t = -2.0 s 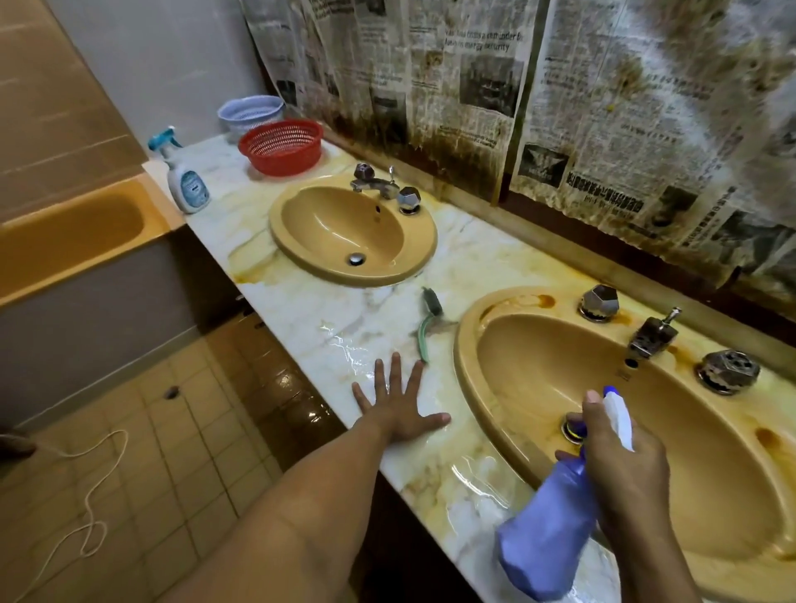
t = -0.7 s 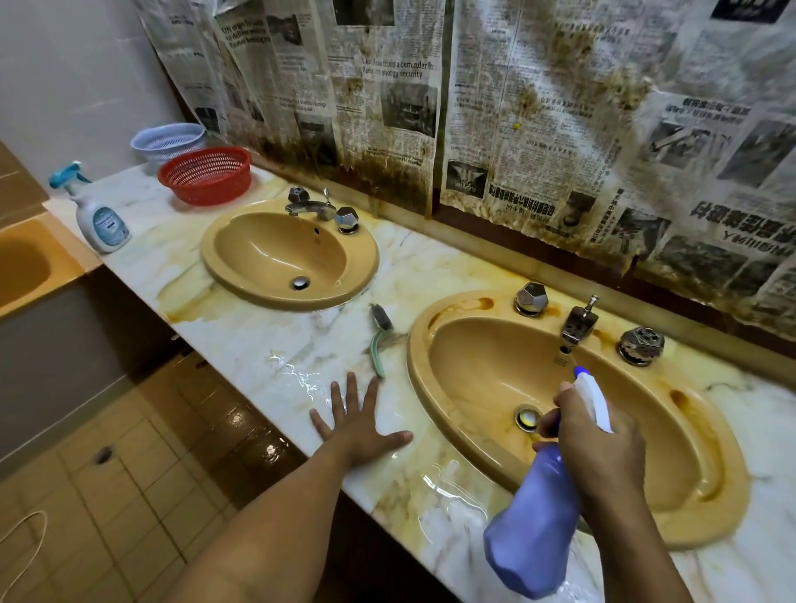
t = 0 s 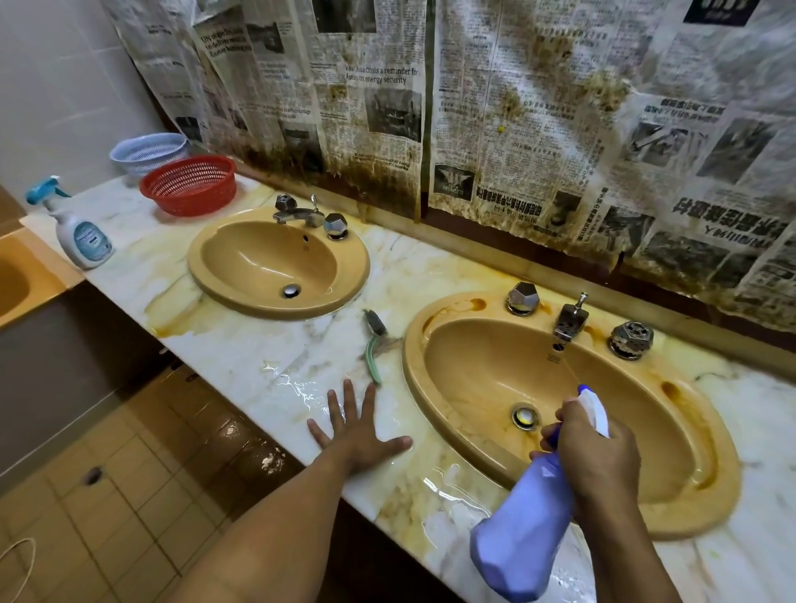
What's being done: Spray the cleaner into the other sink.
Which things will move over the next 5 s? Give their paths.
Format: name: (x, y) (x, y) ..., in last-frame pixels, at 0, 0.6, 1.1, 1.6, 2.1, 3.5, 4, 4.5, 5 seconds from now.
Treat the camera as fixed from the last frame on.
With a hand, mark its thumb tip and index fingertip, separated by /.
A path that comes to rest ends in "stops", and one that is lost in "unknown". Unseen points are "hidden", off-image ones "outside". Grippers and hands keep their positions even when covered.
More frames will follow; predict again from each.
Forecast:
purple spray bottle: (539, 504) (508, 488) (498, 481) (494, 470) (485, 462) (504, 481) (496, 475) (486, 469) (490, 483)
right hand: (569, 401)/(547, 422) (554, 379)/(540, 407) (545, 381)/(522, 408) (543, 367)/(523, 394) (539, 362)/(519, 389) (552, 389)/(530, 412) (542, 371)/(529, 397) (528, 361)/(516, 388) (517, 369)/(503, 398)

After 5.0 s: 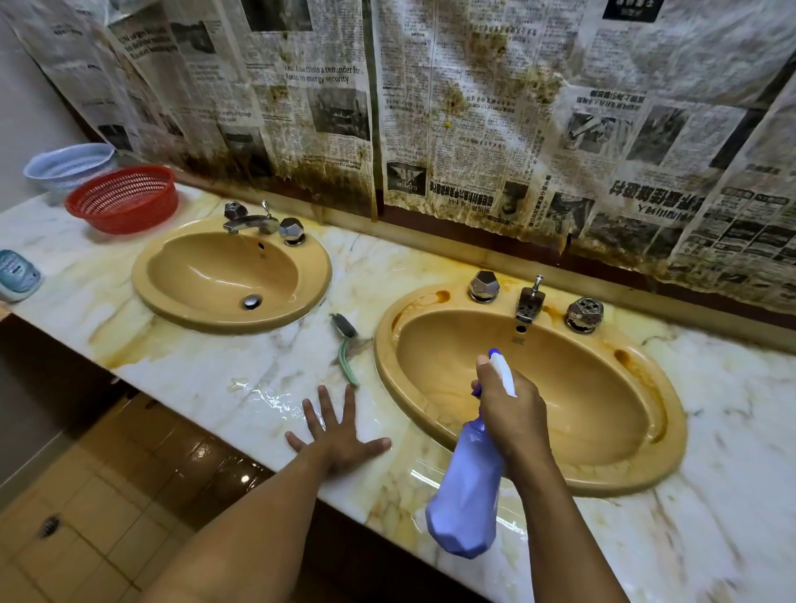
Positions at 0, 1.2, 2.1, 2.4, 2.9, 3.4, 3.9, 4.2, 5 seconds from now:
purple spray bottle: (473, 469) (479, 461) (476, 454) (477, 444) (480, 447) (476, 457) (472, 469) (469, 464) (463, 467)
right hand: (486, 357)/(476, 386) (489, 355)/(483, 378) (505, 359)/(488, 383) (504, 340)/(486, 365) (499, 339)/(480, 365) (484, 352)/(470, 375) (473, 364)/(460, 387) (488, 368)/(476, 387) (479, 367)/(471, 395)

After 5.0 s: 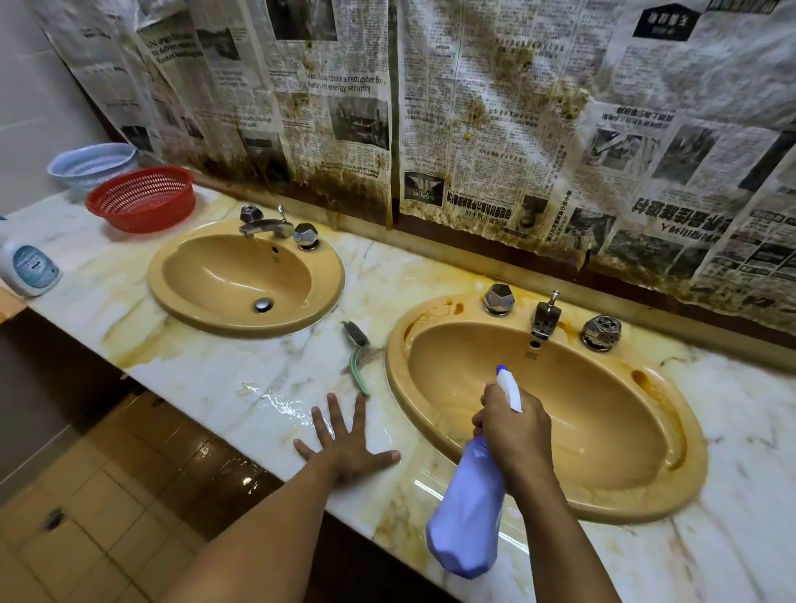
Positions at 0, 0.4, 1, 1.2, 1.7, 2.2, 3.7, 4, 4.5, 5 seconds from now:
purple spray bottle: (476, 487) (474, 478) (466, 492) (465, 488) (472, 479) (471, 482) (471, 495) (472, 505) (463, 500) (467, 496)
right hand: (495, 385)/(486, 414) (488, 370)/(479, 393) (481, 389)/(472, 411) (473, 382)/(466, 402) (479, 372)/(469, 393) (483, 378)/(473, 399) (481, 395)/(470, 417) (459, 392)/(454, 418) (462, 392)/(455, 408) (475, 393)/(466, 418)

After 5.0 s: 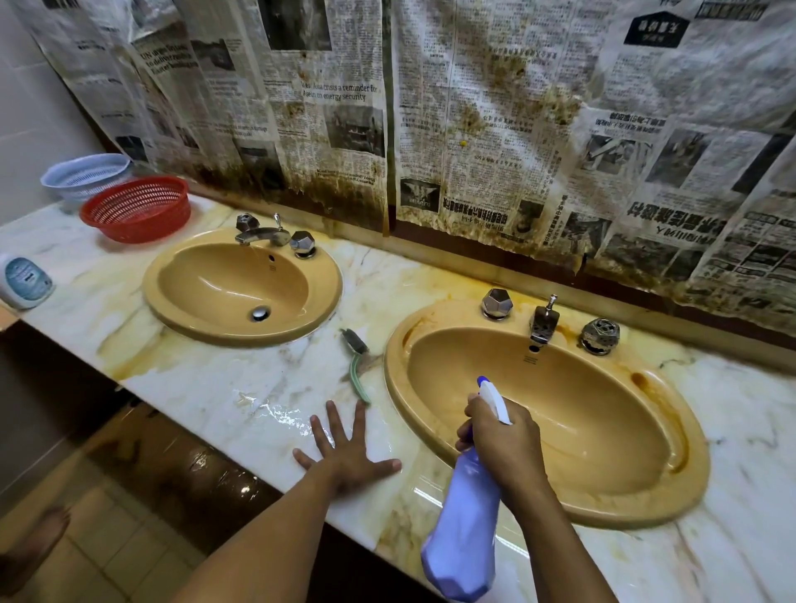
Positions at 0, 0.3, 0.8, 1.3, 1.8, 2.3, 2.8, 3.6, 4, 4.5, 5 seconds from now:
purple spray bottle: (470, 505) (466, 514) (463, 507) (468, 512) (456, 522) (463, 527) (458, 528) (462, 534) (459, 540) (457, 541) (445, 527)
left hand: (403, 467)/(359, 405) (403, 468)/(359, 406) (403, 467)/(359, 406) (402, 466)/(359, 405) (400, 468)/(359, 405) (387, 466)/(355, 409) stops
right hand: (476, 399)/(468, 425) (458, 400)/(447, 422) (460, 395)/(448, 419) (453, 394)/(447, 422) (446, 407)/(445, 434) (457, 411)/(453, 436) (447, 411)/(451, 439) (433, 411)/(437, 441) (429, 415)/(433, 448) (440, 429)/(438, 455) (431, 411)/(426, 442)

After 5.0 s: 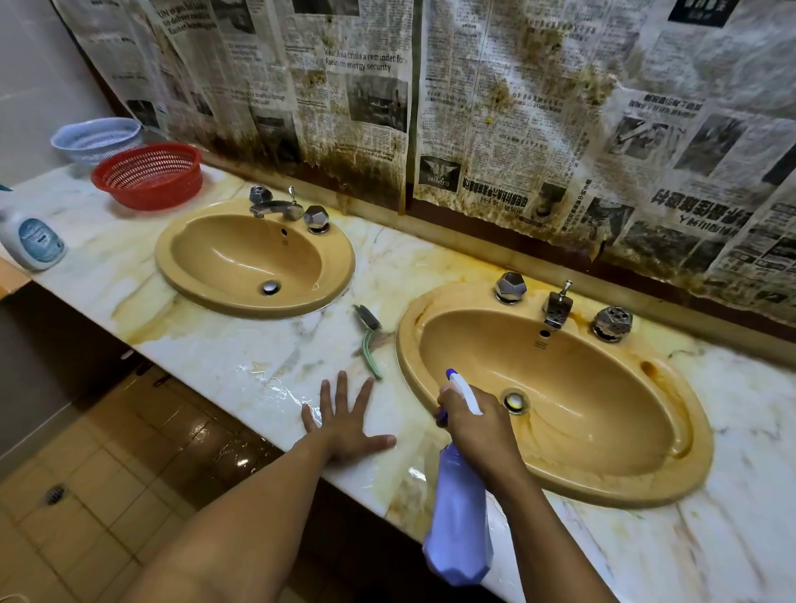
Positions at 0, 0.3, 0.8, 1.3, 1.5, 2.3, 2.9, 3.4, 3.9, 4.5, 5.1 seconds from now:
purple spray bottle: (459, 495) (456, 492) (455, 487) (453, 478) (452, 476) (457, 472) (460, 478) (468, 487) (493, 530) (514, 554) (490, 478)
left hand: (395, 443)/(368, 381) (395, 443)/(368, 381) (396, 442)/(368, 380) (396, 443)/(367, 380) (396, 442)/(368, 380) (395, 443)/(366, 379) (395, 442)/(367, 379) (381, 428)/(367, 377) (351, 449)/(355, 405) (373, 457)/(383, 441) (470, 533)/(485, 471)
right hand: (448, 385)/(441, 415) (451, 382)/(447, 411) (452, 376)/(443, 399) (448, 370)/(437, 394) (447, 372)/(443, 398) (461, 373)/(452, 399) (457, 375)/(448, 399) (466, 380)/(460, 404) (463, 417)/(457, 447) (491, 438)/(478, 454) (472, 408)/(508, 386)

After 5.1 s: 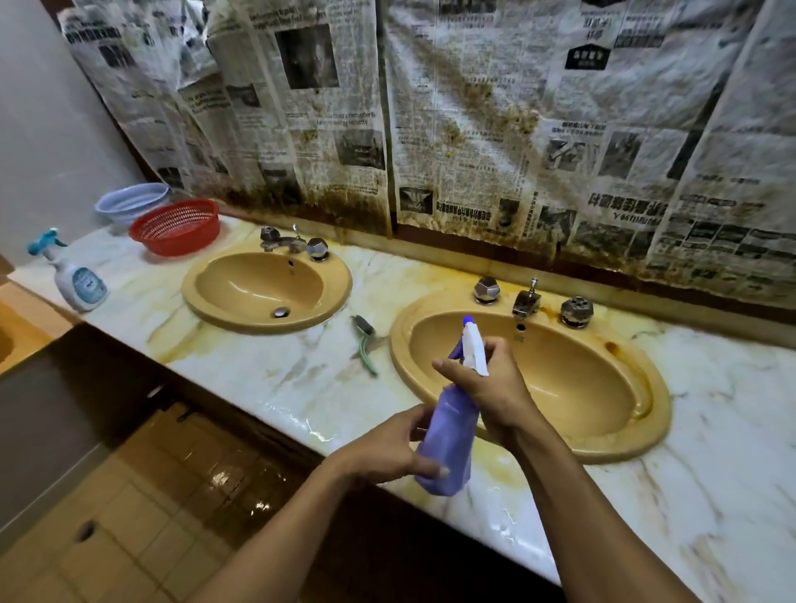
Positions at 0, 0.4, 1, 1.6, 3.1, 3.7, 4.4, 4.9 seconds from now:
purple spray bottle: (454, 421) (415, 398) (427, 434) (435, 462) (449, 526) (493, 559) (514, 580) (532, 587)
left hand: (441, 467)/(452, 420) (423, 429)/(420, 405) (434, 394)/(409, 373) (446, 394)/(435, 404) (449, 427)/(444, 442) (490, 452)/(477, 463) (498, 463)/(491, 482) (523, 470)/(501, 480)
right hand: (433, 364)/(465, 350) (442, 449)/(452, 399) (407, 492)/(435, 440) (417, 520)/(439, 479) (427, 600)/(448, 547) outside/(495, 565) outside/(515, 597) outside/(534, 590)

